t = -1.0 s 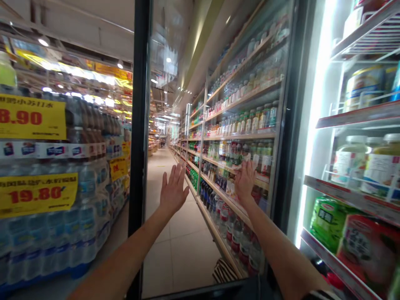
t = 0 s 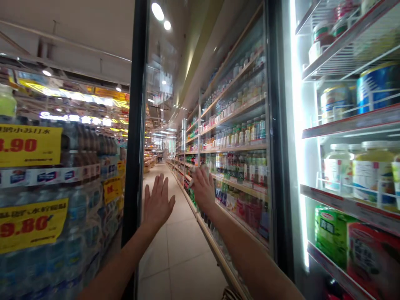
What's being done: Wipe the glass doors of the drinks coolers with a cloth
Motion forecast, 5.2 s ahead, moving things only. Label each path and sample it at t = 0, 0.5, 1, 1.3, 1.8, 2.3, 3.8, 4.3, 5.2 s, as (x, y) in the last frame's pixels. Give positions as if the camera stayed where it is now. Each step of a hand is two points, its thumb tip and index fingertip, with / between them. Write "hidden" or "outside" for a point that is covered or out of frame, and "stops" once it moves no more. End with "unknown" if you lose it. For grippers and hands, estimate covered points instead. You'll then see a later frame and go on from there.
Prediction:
small pale wiping cloth: (199, 174) (208, 178) (223, 192) (234, 208) (225, 222) (214, 238) (220, 226) (229, 215) (235, 208)
left hand: (170, 194)/(167, 179) (178, 200)/(176, 184) (204, 217)/(205, 198) (204, 232)/(206, 214) (200, 245)/(205, 225) (196, 256)/(202, 234) (192, 249)/(194, 227) (188, 245)/(190, 223) (186, 243)/(188, 222)
right hand: (193, 184)/(192, 173) (205, 187)/(201, 176) (222, 200)/(218, 189) (228, 215)/(228, 202) (224, 232)/(219, 218) (217, 249)/(207, 235) (218, 235)/(214, 220) (220, 221)/(221, 208) (229, 216)/(228, 202)

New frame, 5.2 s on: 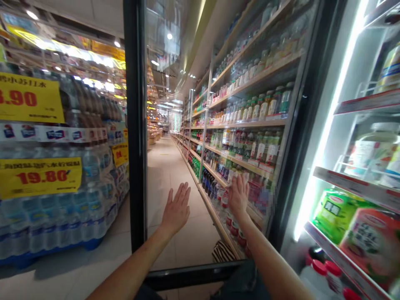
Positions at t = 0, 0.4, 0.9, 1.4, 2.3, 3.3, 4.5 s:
small pale wiping cloth: (238, 182) (229, 180) (245, 172) (240, 164) (234, 161) (186, 183) (155, 186)
left hand: (188, 205)/(190, 188) (193, 198)/(195, 182) (193, 192)/(194, 177) (192, 185)/(192, 169) unknown
right hand: (230, 188)/(232, 176) (225, 186)/(223, 174) (234, 176)/(238, 164) (231, 170)/(235, 158) (224, 167)/(227, 156) (184, 195)/(176, 187) (156, 199)/(147, 194)

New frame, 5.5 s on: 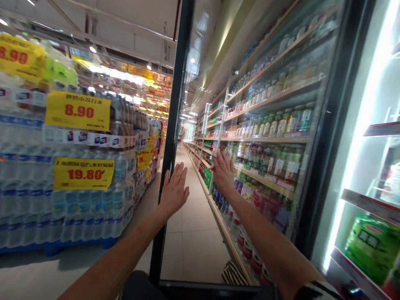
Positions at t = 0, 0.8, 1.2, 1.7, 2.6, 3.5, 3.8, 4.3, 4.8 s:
small pale wiping cloth: (221, 160) (268, 172) (276, 171) (276, 166) (244, 157) (259, 186) (238, 196) (238, 205) (246, 211)
left hand: (187, 186)/(186, 168) (200, 184)/(200, 168) (206, 180)/(207, 166) (207, 177)/(206, 162) (199, 173)/(197, 159) (212, 200)/(213, 185) (214, 211)/(218, 196) (214, 219)/(219, 204) (211, 222)/(217, 206)
right hand: (212, 169)/(210, 159) (259, 173)/(263, 163) (264, 172)/(269, 161) (269, 167)/(274, 157) (233, 163)/(232, 152) (250, 191)/(251, 179) (235, 203)/(230, 192) (237, 213)/(231, 202) (243, 219)/(238, 207)

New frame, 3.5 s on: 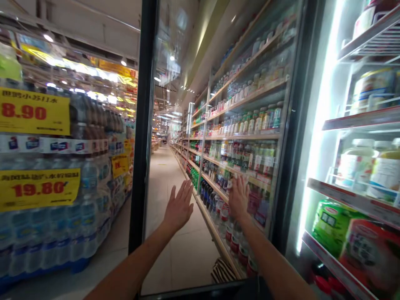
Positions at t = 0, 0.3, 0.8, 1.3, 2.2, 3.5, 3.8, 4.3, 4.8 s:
small pale wiping cloth: (238, 183) (219, 195) (220, 204) (228, 210) (228, 202) (195, 204) (187, 198) (178, 211) (158, 228)
left hand: (193, 203)/(193, 187) (196, 214)/(199, 198) (196, 223)/(201, 206) (194, 225)/(199, 208) (187, 226)/(191, 209) (171, 211)/(172, 194) (165, 214)/(167, 197) (158, 224)/(162, 205) (143, 224)/(144, 204)
right hand: (230, 190)/(231, 177) (217, 202)/(211, 193) (219, 213)/(213, 203) (225, 218)/(220, 206) (225, 209)/(221, 197) (195, 211)/(186, 204) (187, 209)/(179, 200) (178, 221)/(169, 213) (156, 242)/(149, 234)

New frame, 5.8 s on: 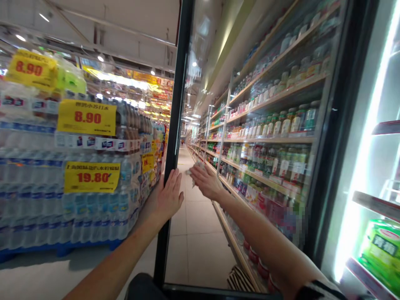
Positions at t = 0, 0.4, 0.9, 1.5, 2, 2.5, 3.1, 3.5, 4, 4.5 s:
small pale wiping cloth: (196, 171) (185, 165) (191, 143) (228, 155) (245, 162) (255, 167) (274, 187) (277, 191) (261, 198) (252, 209)
left hand: (182, 191)/(182, 174) (174, 185)/(173, 167) (176, 172)/(175, 153) (196, 171)/(196, 154) (198, 171)/(193, 155) (210, 174)/(207, 159) (219, 196)/(219, 180) (220, 210)/(223, 194) (219, 215)/(222, 197) (216, 221)/(220, 203)
right hand: (196, 181)/(189, 174) (186, 174)/(178, 168) (189, 157)/(182, 150) (228, 162)/(222, 153) (244, 169)/(238, 158) (253, 174)/(247, 164) (265, 192)/(266, 179) (266, 197)/(268, 184) (255, 206)/(253, 192) (248, 218)/(244, 205)

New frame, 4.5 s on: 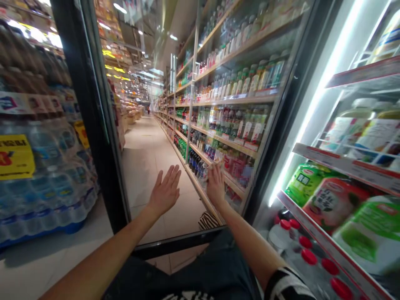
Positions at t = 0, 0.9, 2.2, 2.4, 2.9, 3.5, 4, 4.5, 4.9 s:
small pale wiping cloth: (214, 171) (206, 157) (138, 149) (165, 167) (176, 168) (156, 116) (189, 123) (194, 144) (186, 151)
left hand: (178, 188)/(181, 171) (206, 170)/(207, 157) (156, 162)/(154, 148) (164, 173)/(165, 162) (175, 176)/(181, 166) (171, 135)/(166, 117) (193, 138)/(195, 123) (191, 153)/(199, 141) (184, 162)/(193, 151)
right hand: (211, 180)/(207, 168) (210, 168)/(214, 147) (214, 150)/(218, 137) stops

